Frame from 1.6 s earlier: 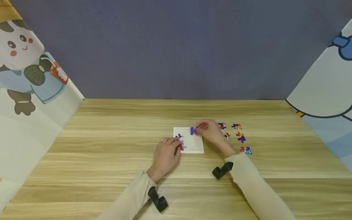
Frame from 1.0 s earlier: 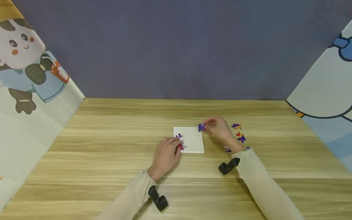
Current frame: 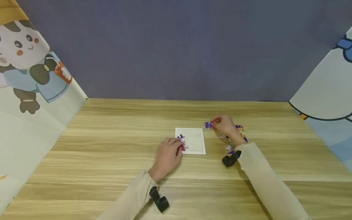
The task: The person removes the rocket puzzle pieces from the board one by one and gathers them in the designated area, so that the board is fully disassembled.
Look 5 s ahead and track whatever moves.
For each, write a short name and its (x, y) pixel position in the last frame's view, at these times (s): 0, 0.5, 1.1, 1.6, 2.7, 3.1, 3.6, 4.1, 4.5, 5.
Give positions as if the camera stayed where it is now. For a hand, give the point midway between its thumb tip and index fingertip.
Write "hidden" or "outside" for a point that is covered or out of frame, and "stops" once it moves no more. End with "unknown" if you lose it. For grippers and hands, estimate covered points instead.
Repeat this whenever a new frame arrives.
right hand: (214, 124) (213, 125) (212, 126) (210, 127) (194, 134) (190, 136) (186, 138) stops

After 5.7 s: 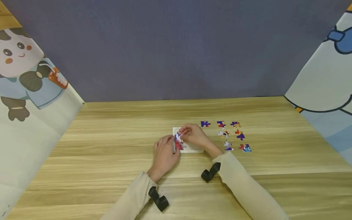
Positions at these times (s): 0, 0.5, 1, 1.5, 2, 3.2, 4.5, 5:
purple and white puzzle piece: (179, 137) (181, 139) (189, 138) (198, 136) (204, 135) stops
right hand: (181, 136) (184, 138) (193, 136) (202, 134) (208, 132) (210, 131) (207, 133) (199, 138)

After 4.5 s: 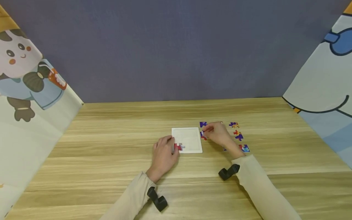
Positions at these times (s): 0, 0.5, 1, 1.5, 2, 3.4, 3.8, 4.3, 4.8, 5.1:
red corner puzzle piece: (179, 147) (179, 147) (179, 147) (178, 147) (178, 147) (182, 145) (188, 145) (198, 144) (206, 147) (207, 147)
right hand: (205, 133) (197, 139) (189, 144) (183, 147) (183, 148) (186, 145) (192, 143) (203, 143) (210, 145) (212, 145)

